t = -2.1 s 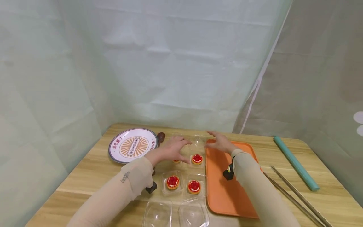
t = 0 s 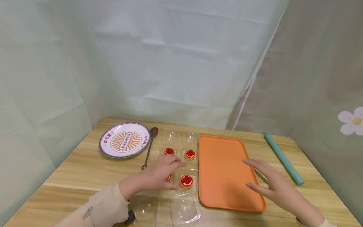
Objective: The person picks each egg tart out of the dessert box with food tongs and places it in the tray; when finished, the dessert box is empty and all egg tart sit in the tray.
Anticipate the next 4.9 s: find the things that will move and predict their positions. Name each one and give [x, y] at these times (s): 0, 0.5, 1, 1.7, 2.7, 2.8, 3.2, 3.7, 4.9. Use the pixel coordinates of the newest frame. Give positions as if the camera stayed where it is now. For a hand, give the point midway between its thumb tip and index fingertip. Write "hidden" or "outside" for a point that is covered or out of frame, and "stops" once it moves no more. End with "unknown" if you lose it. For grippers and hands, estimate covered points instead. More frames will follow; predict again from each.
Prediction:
metal food tongs: [264, 178] [264, 178] [264, 178] [264, 178] [280, 189] [280, 189] [276, 186] [273, 179] [237, 171]
right hand: [238, 173] [261, 182] [274, 187] [280, 189] [280, 193] [280, 192] [281, 193] [287, 188] [257, 180]

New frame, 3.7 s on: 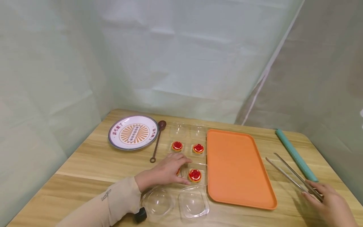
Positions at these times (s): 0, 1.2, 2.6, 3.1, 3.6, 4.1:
metal food tongs: [299, 181] hidden [242, 177] [232, 178] [233, 177] [237, 175]
right hand: [299, 187] [269, 178] [232, 176] [226, 176] stops

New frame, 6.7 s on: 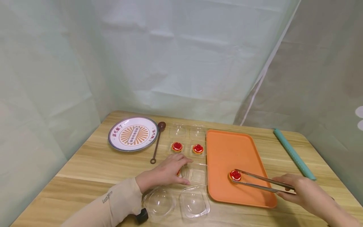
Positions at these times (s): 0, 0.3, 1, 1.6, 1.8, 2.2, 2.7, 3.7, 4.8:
metal food tongs: [274, 185] [275, 184] [262, 177] [237, 172] [229, 172] [217, 173] [209, 172] [205, 170] [221, 163]
red-topped egg tart: [179, 172] [179, 172] [179, 172] [179, 172] [179, 172] [179, 172] [179, 172] [174, 171] [184, 159]
left hand: [185, 173] [185, 172] [174, 169] [167, 172] stops
right hand: [268, 189] [270, 189] [258, 180] [233, 176] [223, 176] [212, 175] [204, 174] [201, 172] [213, 166]

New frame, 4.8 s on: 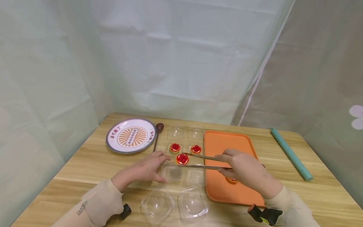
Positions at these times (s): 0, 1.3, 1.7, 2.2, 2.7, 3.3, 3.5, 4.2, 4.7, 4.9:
metal food tongs: [218, 163] [250, 173] [253, 179] [254, 182] [254, 178] [246, 164] [240, 159] [228, 154] [225, 151] [225, 150]
red-topped egg tart: [182, 160] [213, 164] [216, 169] [216, 173] stops
left hand: [163, 171] [162, 171] [163, 171] [162, 171] [164, 168] [173, 153] [178, 148] [186, 145] stops
right hand: [211, 166] [242, 175] [245, 181] [245, 185] [246, 180] [237, 167] [232, 161] [219, 155] [217, 154] [217, 153]

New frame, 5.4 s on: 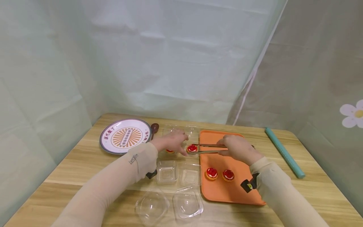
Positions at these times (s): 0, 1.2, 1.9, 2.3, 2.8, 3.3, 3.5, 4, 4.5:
metal food tongs: [220, 149] [235, 151] [250, 162] [256, 169] [260, 174] [260, 176] [261, 176] [260, 172] [248, 167]
red-topped egg tart: [192, 148] [203, 143] [216, 150] [222, 156] [225, 161] stops
left hand: [182, 148] [182, 148] [182, 148] [182, 148] [182, 148] [182, 149] [182, 147] [177, 142] [168, 144]
right hand: [212, 152] [226, 153] [241, 164] [246, 170] [249, 175] [251, 176] [252, 176] [250, 173] [239, 168]

